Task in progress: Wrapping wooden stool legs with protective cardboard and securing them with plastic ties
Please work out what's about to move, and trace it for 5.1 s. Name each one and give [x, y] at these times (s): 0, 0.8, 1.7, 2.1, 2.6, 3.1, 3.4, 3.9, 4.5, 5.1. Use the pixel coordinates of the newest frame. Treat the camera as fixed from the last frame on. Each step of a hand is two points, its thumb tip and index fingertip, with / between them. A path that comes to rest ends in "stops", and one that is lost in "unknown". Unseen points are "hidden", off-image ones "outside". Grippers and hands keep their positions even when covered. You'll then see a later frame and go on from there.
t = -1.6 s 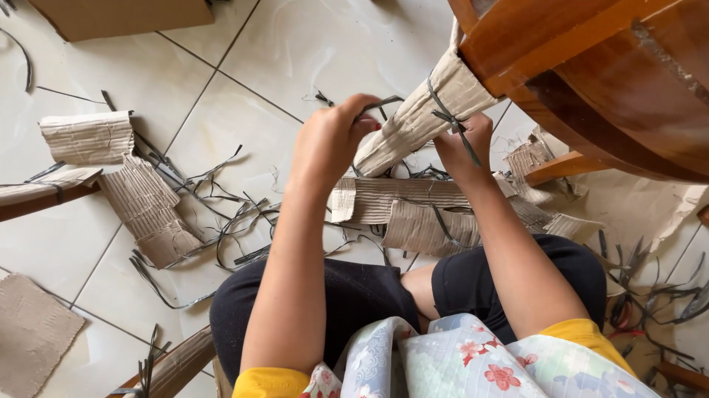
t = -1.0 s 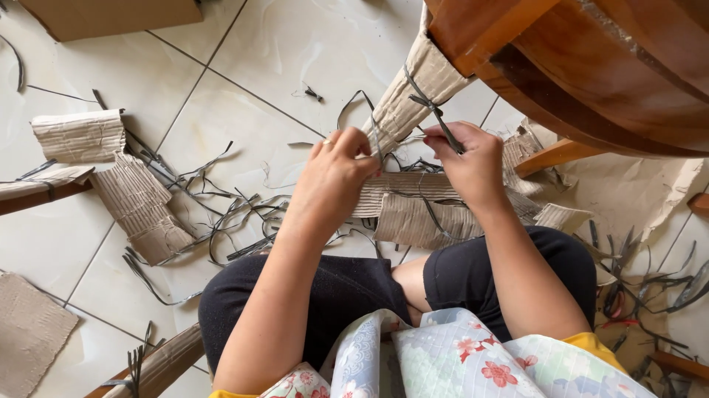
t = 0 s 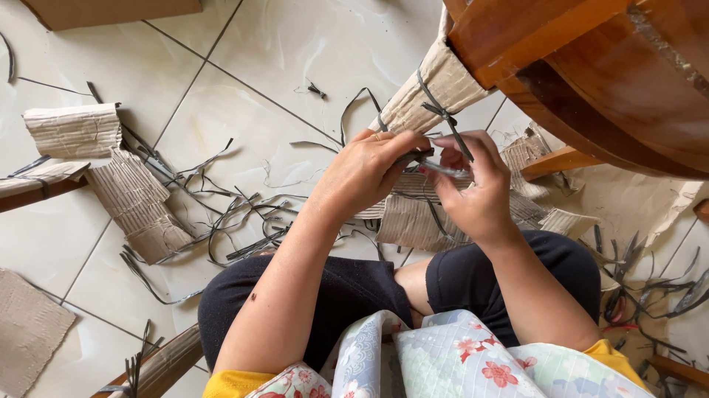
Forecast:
dark plastic tie: [419, 159] [408, 161] [405, 165] [397, 148] [397, 141] [404, 141] [406, 137] [406, 145] stops
left hand: [414, 157]/[426, 147] [390, 163]/[401, 167] [394, 169]/[398, 165] [369, 125]/[372, 120] [360, 118]/[342, 112] [399, 148]/[399, 153] [405, 151]/[408, 149] [413, 153]/[408, 145] [410, 155]/[405, 144] [400, 154]/[399, 155]
right hand: [425, 157]/[435, 141] [409, 159]/[409, 158] [405, 163]/[408, 163] [413, 187]/[410, 197] [422, 147]/[427, 159] [431, 142]/[436, 151] [435, 152]/[443, 165] [381, 206]/[387, 203] [408, 160]/[423, 152] [406, 158]/[417, 149]

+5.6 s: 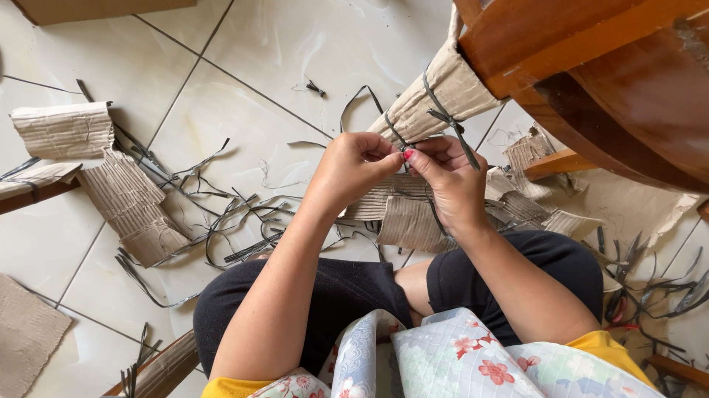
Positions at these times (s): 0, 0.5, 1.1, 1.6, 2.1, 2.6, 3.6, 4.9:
dark plastic tie: [354, 95] [354, 95] [354, 95] [354, 95] [354, 95] [354, 95] [354, 95] [359, 145]
left hand: [398, 163]/[394, 160] [395, 157]/[398, 147] [384, 156]/[386, 154] [375, 150]/[378, 152] [369, 148]/[374, 143] [351, 166]/[353, 159] [332, 181]/[330, 171] [351, 140]/[363, 132]
right hand: [409, 152]/[420, 146] [410, 153]/[421, 145] [410, 162]/[416, 155] [433, 141]/[439, 146] [423, 150]/[434, 151] [392, 238]/[398, 236] [320, 236]/[327, 220] [371, 210]/[373, 205]

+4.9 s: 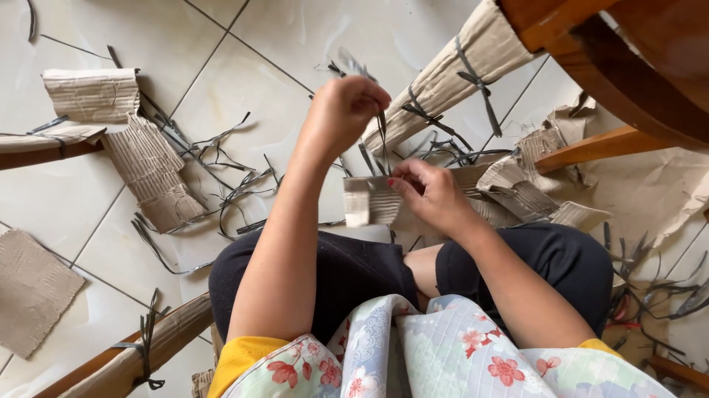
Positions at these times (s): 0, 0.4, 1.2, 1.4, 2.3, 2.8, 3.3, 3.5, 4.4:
dark plastic tie: [380, 119] [406, 140] [417, 165] [429, 183] [435, 145] [439, 125] [418, 74] [419, 73] [411, 126]
left hand: [374, 109]/[388, 102] [407, 123]/[414, 96] [402, 191]/[385, 178] [354, 178]/[367, 165] [423, 132]/[416, 90] [423, 137]/[416, 72] [406, 69]/[421, 64] [402, 59]/[415, 52] [417, 126]/[411, 117]
right hand: [389, 181]/[391, 177] [416, 168]/[419, 155] [426, 146]/[428, 140] [464, 188]/[457, 192] [404, 141]/[410, 132] [427, 132]/[437, 90] [468, 93]/[443, 82] [465, 89]/[443, 80] [415, 146]/[412, 142]

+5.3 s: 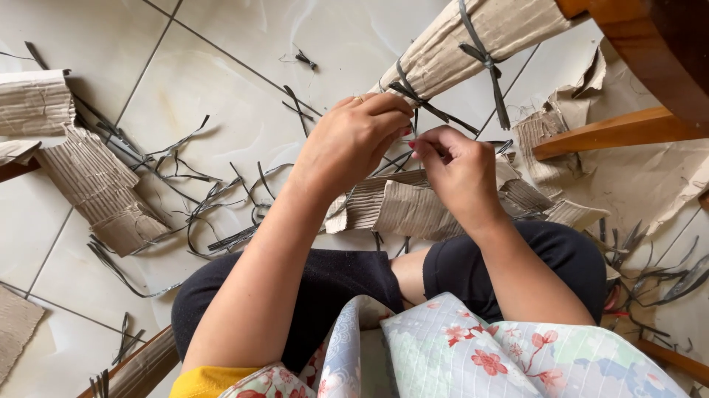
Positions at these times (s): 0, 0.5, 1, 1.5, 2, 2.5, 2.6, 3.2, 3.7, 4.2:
dark plastic tie: [410, 130] [406, 132] [407, 125] [406, 117] [416, 116] [388, 113] [390, 114] [412, 114] [412, 118] [409, 111]
left hand: [407, 130]/[401, 132] [407, 128]/[411, 131] [399, 131]/[404, 132] [390, 135]/[400, 134] [389, 133]/[394, 130] [381, 97]/[377, 101] [379, 91]/[374, 98] [407, 104]/[402, 103] [417, 115]/[399, 93] [404, 102]/[403, 103]
right hand: [415, 143]/[416, 145] [412, 135]/[408, 132] [412, 128]/[413, 123] [410, 126]/[408, 123] [426, 116]/[404, 126] [395, 153]/[390, 150] [401, 149]/[398, 160] [420, 116]/[421, 131] [413, 118]/[415, 130] [409, 121]/[414, 131]

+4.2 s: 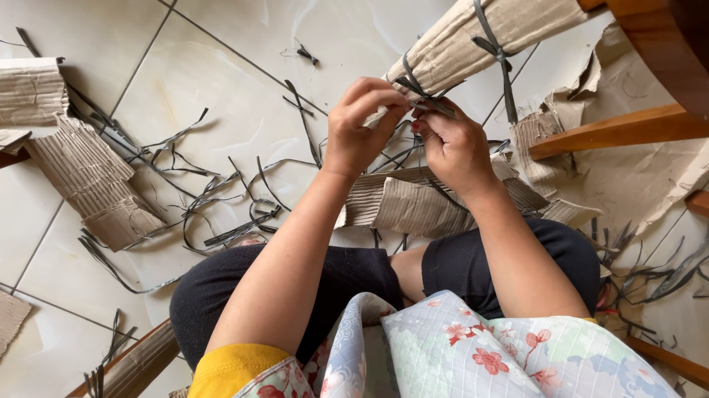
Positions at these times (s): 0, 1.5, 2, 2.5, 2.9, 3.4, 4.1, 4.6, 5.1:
dark plastic tie: [412, 108] [406, 101] [404, 100] [396, 96] [399, 99] [399, 97] [399, 102] [395, 109] [400, 100]
left hand: [407, 99]/[407, 100] [399, 110]/[403, 108] [397, 124]/[398, 108] [383, 108]/[385, 73] [382, 104]/[389, 72] [392, 107]/[374, 80] [388, 113]/[362, 86] [381, 120]/[355, 92] [377, 94]/[362, 74]
right hand: [412, 119]/[415, 129] [404, 114]/[412, 106] [408, 103]/[411, 103] [410, 111]/[405, 95] [412, 115]/[405, 103] [403, 119]/[404, 105] [398, 123]/[402, 113] [396, 124]/[397, 117] [416, 106]/[420, 97]

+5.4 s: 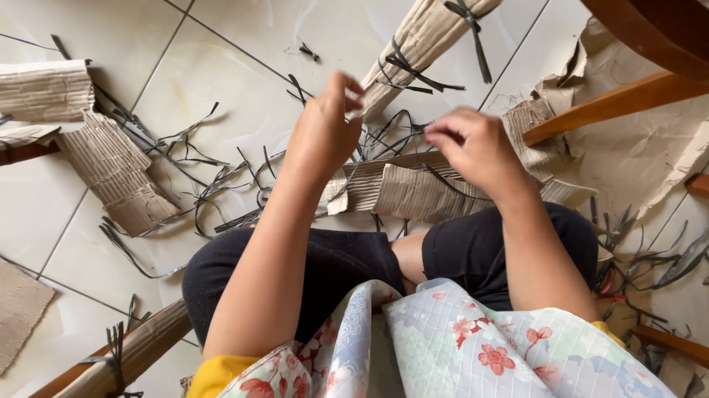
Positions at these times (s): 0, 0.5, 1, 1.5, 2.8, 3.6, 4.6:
dark plastic tie: [448, 185] [433, 167] [422, 138] [405, 143] [379, 70] [362, 122] [373, 114]
left hand: [350, 124]/[355, 92] [366, 194]/[366, 171] [403, 172]/[417, 142] [379, 132]/[379, 146] [369, 69]/[377, 58] [348, 116]/[353, 113] [378, 108]/[376, 108]
right hand: [432, 138]/[428, 131] [426, 175]/[432, 166] [429, 117]/[434, 115] [418, 156]/[414, 155] [427, 90]/[430, 98] [383, 129]/[384, 130] [372, 119]/[372, 122]

